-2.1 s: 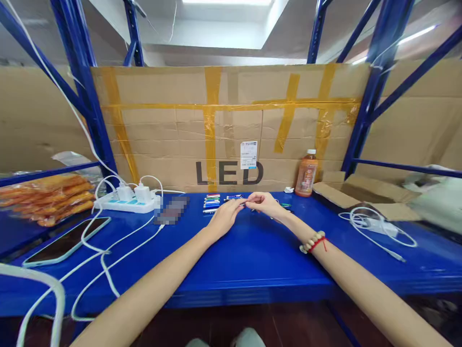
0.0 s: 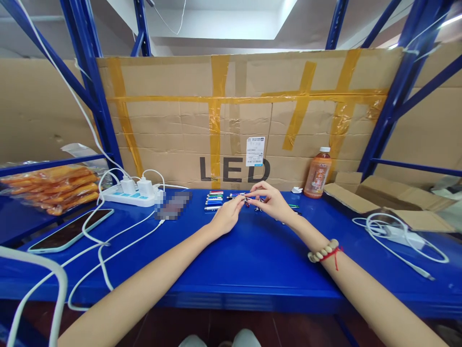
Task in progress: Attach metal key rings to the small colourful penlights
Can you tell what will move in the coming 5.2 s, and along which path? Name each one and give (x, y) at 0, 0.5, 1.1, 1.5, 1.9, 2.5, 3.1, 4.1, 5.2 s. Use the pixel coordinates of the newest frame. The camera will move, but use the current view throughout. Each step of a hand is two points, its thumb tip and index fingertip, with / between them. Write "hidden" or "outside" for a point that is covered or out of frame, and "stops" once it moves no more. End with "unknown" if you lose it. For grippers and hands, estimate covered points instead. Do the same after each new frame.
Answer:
left hand: (243, 202)/(249, 203) (244, 209)/(248, 212) (245, 211)/(246, 213) (245, 206)/(245, 208) (244, 204)/(247, 203) (244, 205)/(249, 203) (244, 208)/(248, 205) (246, 213)/(248, 214) (244, 210)/(250, 201)
right hand: (248, 201)/(245, 197) (247, 210)/(251, 211) (246, 212)/(253, 213) (243, 204)/(249, 207) (241, 202)/(247, 206) (246, 206)/(246, 204) (246, 208)/(246, 205) (248, 214)/(253, 213) (247, 206)/(250, 209)

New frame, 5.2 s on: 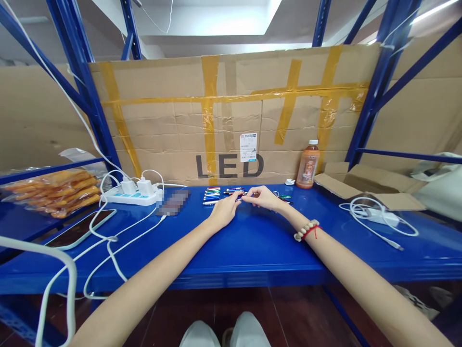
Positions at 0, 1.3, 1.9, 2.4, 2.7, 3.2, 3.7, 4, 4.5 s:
metal key ring: hidden hidden hidden (255, 189) (254, 193) (251, 194) (247, 199) hidden hidden
right hand: (242, 198)/(246, 201) (265, 199)/(266, 198) (265, 196)/(265, 191) (256, 189)/(257, 190) (254, 194)/(252, 190) (252, 194)/(250, 192) (246, 201)/(244, 199) (240, 202)/(242, 203) (242, 199)/(239, 195)

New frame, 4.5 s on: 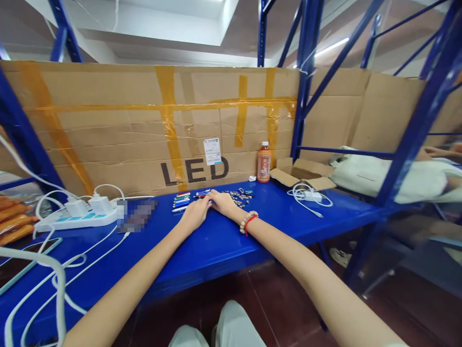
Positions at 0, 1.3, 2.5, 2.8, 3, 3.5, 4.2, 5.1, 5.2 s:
left hand: (210, 204)/(211, 200) (188, 219)/(189, 215) (188, 222)/(190, 219) stops
right hand: (210, 201)/(207, 198) (226, 218)/(221, 214) (225, 221)/(221, 219) stops

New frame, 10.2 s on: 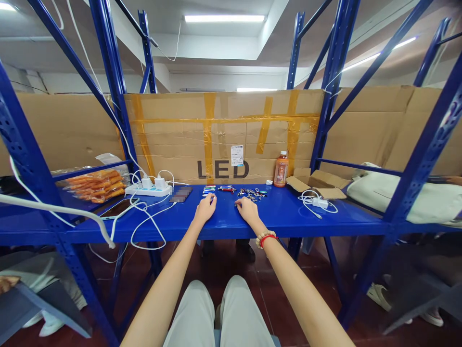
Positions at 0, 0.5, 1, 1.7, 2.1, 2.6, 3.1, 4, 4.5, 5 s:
small blue penlight: (212, 200) (212, 199) (212, 200) (220, 203) (230, 196) (231, 190) (230, 192) (230, 187) stops
left hand: (216, 198)/(217, 198) (216, 198)/(217, 198) (216, 198)/(217, 199) (222, 203)/(223, 204) (230, 197)/(229, 198) (231, 190)/(231, 192) (230, 191)/(231, 192) (230, 189)/(232, 188) (231, 188)/(235, 185) (228, 186)/(232, 186)
right hand: (239, 204)/(236, 204) (234, 202)/(235, 206) (236, 205)/(236, 205) (235, 206)/(236, 205) (230, 197)/(233, 198) (227, 196)/(230, 197) (228, 195)/(231, 198) (231, 185)/(232, 187) (232, 183)/(234, 185) (231, 184)/(230, 183)

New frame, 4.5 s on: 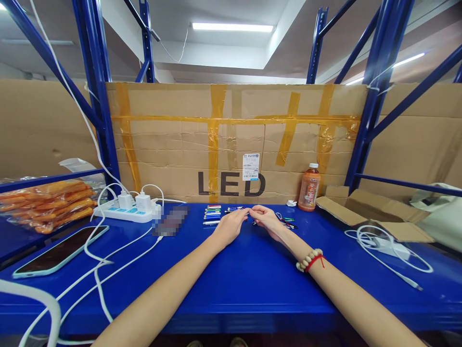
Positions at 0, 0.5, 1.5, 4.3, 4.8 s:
metal key ring: (246, 211) (246, 208) (250, 216) (254, 207) (255, 207)
left hand: (246, 217)/(251, 211) (241, 213)/(246, 211) (246, 222)/(247, 221) unknown
right hand: (248, 210)/(249, 211) (246, 212)/(243, 207) (251, 223)/(253, 222) (251, 206)/(256, 208) (253, 205)/(256, 207)

